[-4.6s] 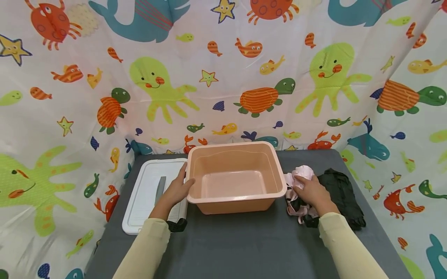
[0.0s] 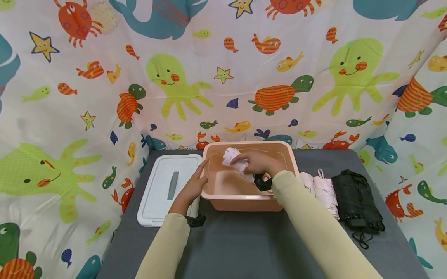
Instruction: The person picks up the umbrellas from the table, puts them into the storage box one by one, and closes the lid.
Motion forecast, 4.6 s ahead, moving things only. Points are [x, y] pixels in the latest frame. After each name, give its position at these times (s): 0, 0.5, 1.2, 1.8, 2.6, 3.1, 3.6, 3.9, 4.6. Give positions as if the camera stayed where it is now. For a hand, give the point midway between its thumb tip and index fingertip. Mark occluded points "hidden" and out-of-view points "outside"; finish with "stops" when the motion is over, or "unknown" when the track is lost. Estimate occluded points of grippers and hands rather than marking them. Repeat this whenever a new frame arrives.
pink folded umbrella with black lining: [239, 165] [232, 168] [227, 172] [223, 175] [228, 180] stops
right hand: [240, 168] [233, 171] [227, 175] [220, 176] [224, 171] [233, 167] [251, 164] [263, 165] [286, 164]

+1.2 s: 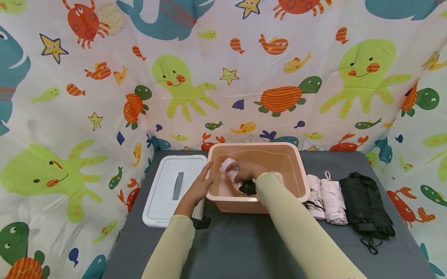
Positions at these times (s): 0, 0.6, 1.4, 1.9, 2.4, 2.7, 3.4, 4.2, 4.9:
right hand: [232, 176] [225, 178] [229, 173] [238, 169] [256, 166] [269, 168] [293, 167] [308, 170] [307, 182]

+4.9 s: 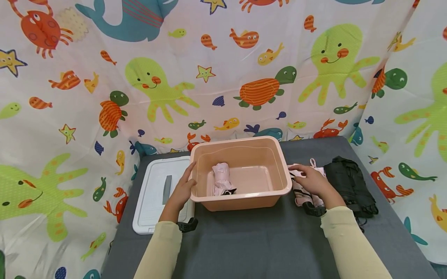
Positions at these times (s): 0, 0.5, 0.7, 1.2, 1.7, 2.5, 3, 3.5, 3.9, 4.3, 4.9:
pink folded umbrella with black lining: [300, 185] [300, 185] [300, 185] [300, 185] [300, 185] [299, 184] [301, 180] [303, 179] [304, 176] [305, 172] [302, 164]
right hand: [291, 173] [294, 179] [292, 181] [292, 183] [290, 184] [292, 181] [290, 176] [297, 171] [300, 169] [301, 166] [299, 161]

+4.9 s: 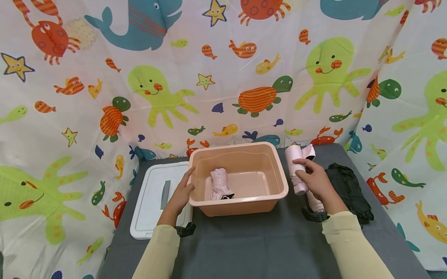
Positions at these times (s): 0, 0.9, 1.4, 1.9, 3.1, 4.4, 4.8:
pink folded umbrella with black lining: [298, 168] [286, 156] [272, 153] [257, 158] [244, 171] [233, 183] [233, 183]
right hand: [296, 166] [283, 156] [268, 155] [253, 161] [240, 174] [236, 177] [237, 177]

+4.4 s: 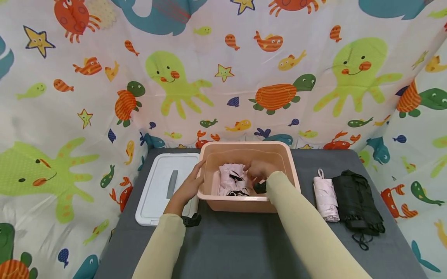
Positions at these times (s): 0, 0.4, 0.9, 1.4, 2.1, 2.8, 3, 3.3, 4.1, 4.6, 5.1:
right hand: [247, 175] [248, 175] [253, 171] [257, 170] [267, 170] [288, 170] [296, 170] [303, 173] [314, 181] [319, 186] [320, 192]

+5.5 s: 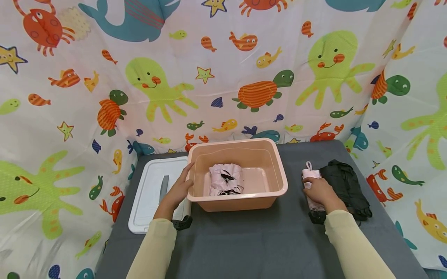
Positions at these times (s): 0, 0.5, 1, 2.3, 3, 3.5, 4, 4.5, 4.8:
pink folded umbrella with wrist loop: [314, 190] [314, 188] [313, 188] [308, 189] [302, 181] [301, 172] [296, 163] [283, 158] [274, 160]
right hand: [304, 185] [308, 185] [304, 187] [300, 184] [296, 176] [297, 167] [294, 159] [282, 156] [273, 158]

